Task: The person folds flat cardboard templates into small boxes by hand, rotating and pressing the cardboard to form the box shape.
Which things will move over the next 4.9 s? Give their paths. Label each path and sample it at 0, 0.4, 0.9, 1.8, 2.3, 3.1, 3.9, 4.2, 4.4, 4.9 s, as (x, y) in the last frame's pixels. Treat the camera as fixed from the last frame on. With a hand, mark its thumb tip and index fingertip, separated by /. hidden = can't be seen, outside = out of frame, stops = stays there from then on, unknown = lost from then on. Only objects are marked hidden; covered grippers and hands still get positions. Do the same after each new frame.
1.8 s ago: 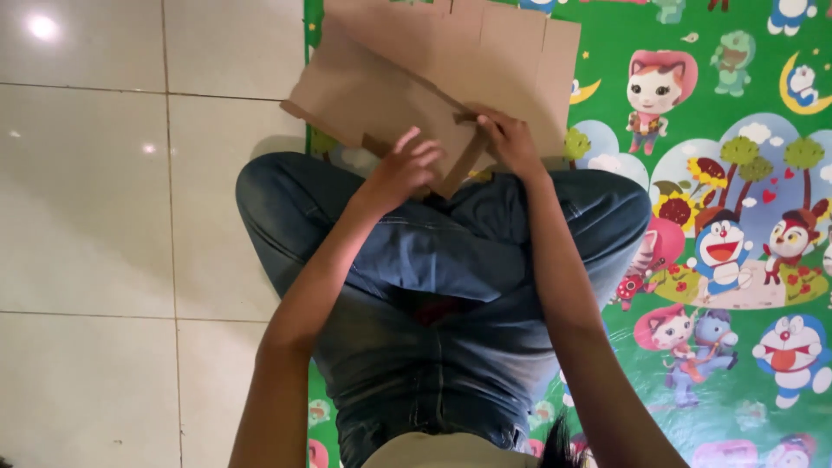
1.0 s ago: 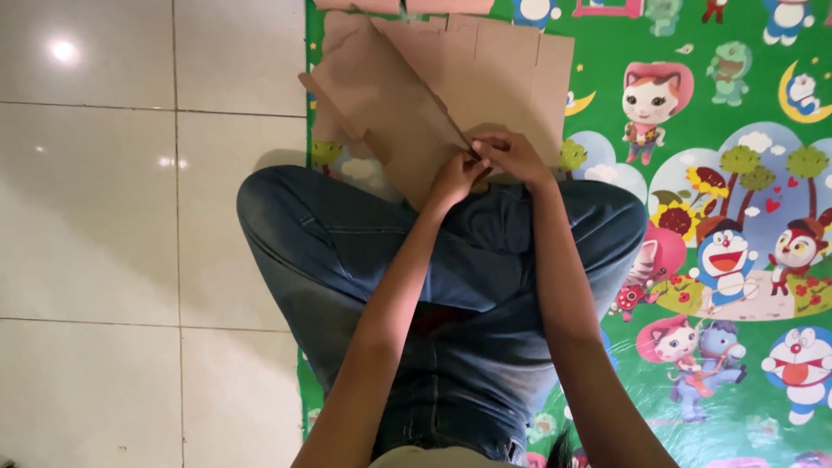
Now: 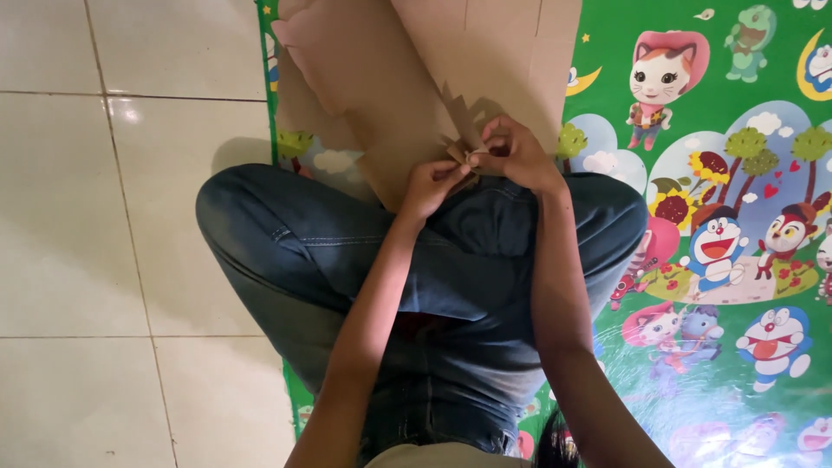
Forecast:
left hand: (471, 171)/(466, 171) (473, 172)/(463, 159) (469, 166)/(460, 153) (466, 164)/(457, 153) (468, 163)/(456, 154) (466, 167)/(453, 158) (467, 171)/(453, 162) (470, 169)/(457, 158) (471, 169)/(457, 157) (477, 157)/(476, 148)
right hand: (470, 157)/(482, 141) (468, 153)/(483, 138) (468, 138)/(484, 132) (467, 147)/(480, 136) (464, 150)/(479, 141) (464, 155)/(474, 138) (463, 164)/(473, 149) (477, 157)/(482, 162) (474, 162)/(477, 168) (481, 172)/(483, 149)

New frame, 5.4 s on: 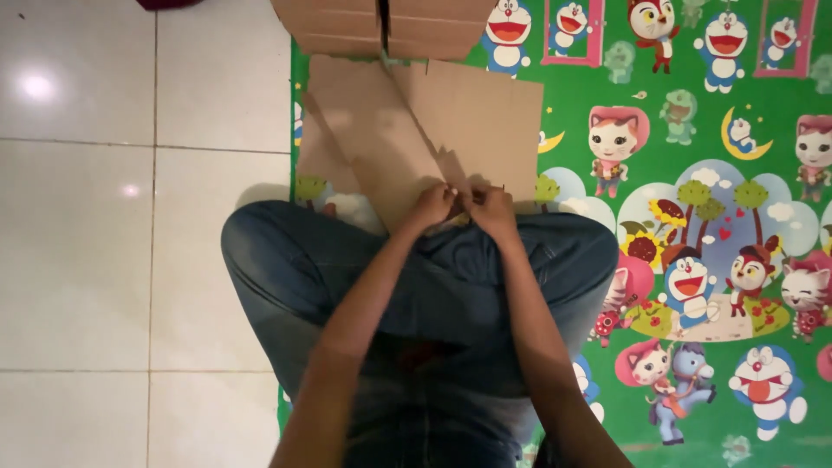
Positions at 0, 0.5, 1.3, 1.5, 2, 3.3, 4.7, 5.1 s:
brown cardboard box template: (390, 148) (398, 130) (414, 137) (411, 136) stops
left hand: (457, 187)/(452, 193) (327, 160)/(328, 144) (394, 175)/(395, 155) (398, 174)/(396, 168) (404, 163)/(395, 162) (414, 175)/(413, 174) (411, 177)/(413, 174) (407, 179)/(412, 177)
right hand: (468, 193)/(470, 192) (492, 138)/(495, 124) (425, 205)/(432, 197) (443, 186)/(446, 188) (437, 177)/(439, 183) (412, 193)/(418, 198) (416, 189)/(415, 192) (417, 188)/(417, 191)

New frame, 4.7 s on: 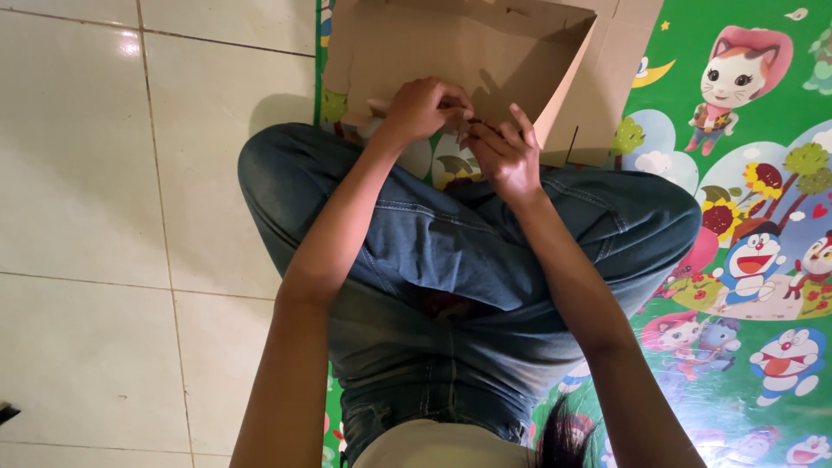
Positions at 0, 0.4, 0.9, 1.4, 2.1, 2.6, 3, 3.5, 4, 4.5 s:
brown cardboard box template: (465, 65) (468, 63) (464, 60) (464, 56) (471, 59) (470, 64) (473, 67) (472, 64) (463, 77) (466, 92)
left hand: (466, 117)/(469, 114) (459, 117)/(466, 115) (459, 121)/(472, 112) (477, 114)/(470, 114) (470, 119)/(476, 116) (472, 115)/(481, 111) (470, 114)/(484, 112) (482, 106)/(491, 107) (469, 121)/(473, 125) (463, 140)/(456, 143)
right hand: (473, 137)/(471, 140) (474, 136)/(473, 140) (476, 136)/(474, 136) (495, 132)/(496, 133) (493, 138)/(493, 136) (487, 135)/(488, 134) (486, 131)/(486, 135) (495, 136)/(496, 135) (488, 157)/(487, 165) (472, 165)/(474, 163)

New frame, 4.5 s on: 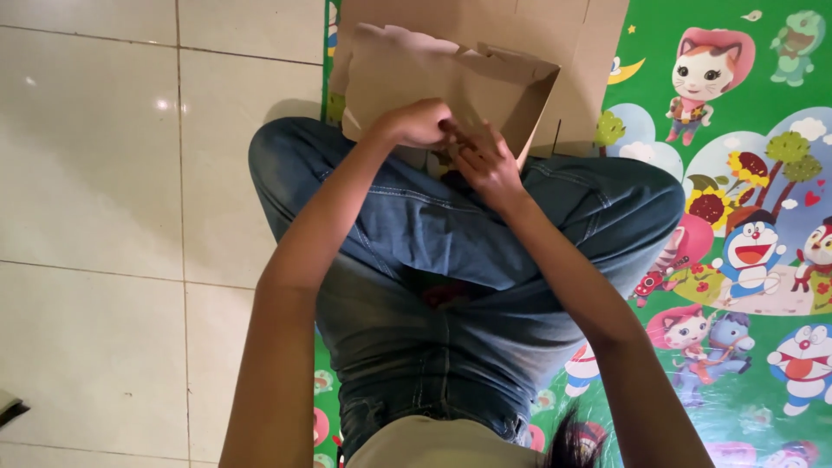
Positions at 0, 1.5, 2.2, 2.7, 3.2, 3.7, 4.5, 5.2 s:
brown cardboard box template: (445, 94) (446, 97) (434, 118) (435, 120) (493, 66) (511, 69) (500, 55) (460, 45)
left hand: (446, 139)/(441, 143) (450, 141)/(443, 139) (445, 150)/(441, 141) (454, 157)/(447, 147) (481, 83)/(507, 96) (425, 182)/(444, 176) (444, 188)/(464, 182) (461, 145)/(473, 137)
right hand: (452, 156)/(455, 156) (451, 158)/(455, 156) (463, 174)/(468, 163) (469, 176)/(477, 170) (479, 138)/(481, 130) (470, 137)/(487, 143) (452, 115)/(467, 81) (509, 99)/(516, 83)

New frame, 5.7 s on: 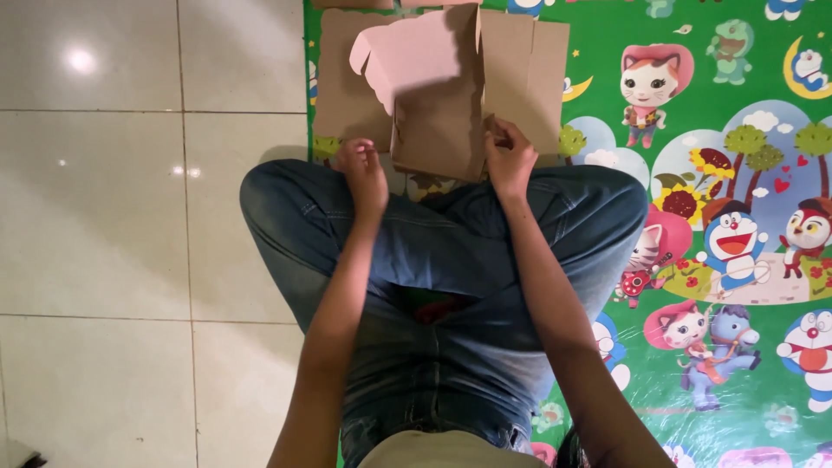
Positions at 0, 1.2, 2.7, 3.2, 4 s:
brown cardboard box template: (432, 91) (443, 93) (417, 154) (413, 163) (431, 166)
left hand: (380, 149)/(381, 143) (485, 113)/(470, 105) (454, 146)/(448, 146) (456, 156)/(446, 142) (469, 167)/(466, 155)
right hand: (489, 133)/(496, 119) (486, 140)/(487, 138) (466, 159)/(474, 169) (464, 166)/(472, 175) (482, 163)/(483, 161)

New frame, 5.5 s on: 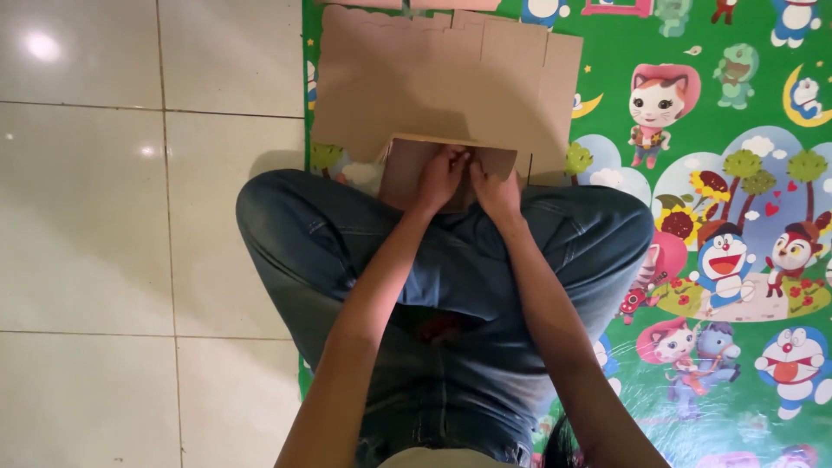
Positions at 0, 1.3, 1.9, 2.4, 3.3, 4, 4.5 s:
brown cardboard box template: (435, 169) (444, 149) (448, 141) (449, 143) (444, 144) (435, 148) (426, 145)
left hand: (464, 157)/(464, 157) (399, 146)/(396, 155) (493, 173)/(478, 141) (483, 142)/(494, 128) (481, 168)/(480, 156) (472, 179)/(468, 174) (469, 189)/(465, 177)
right hand: (479, 161)/(485, 174) (490, 161)/(497, 170) (503, 148)/(511, 130) (527, 132)/(517, 131) (491, 158)/(516, 132) (477, 172)/(493, 160) (471, 180)/(494, 162)

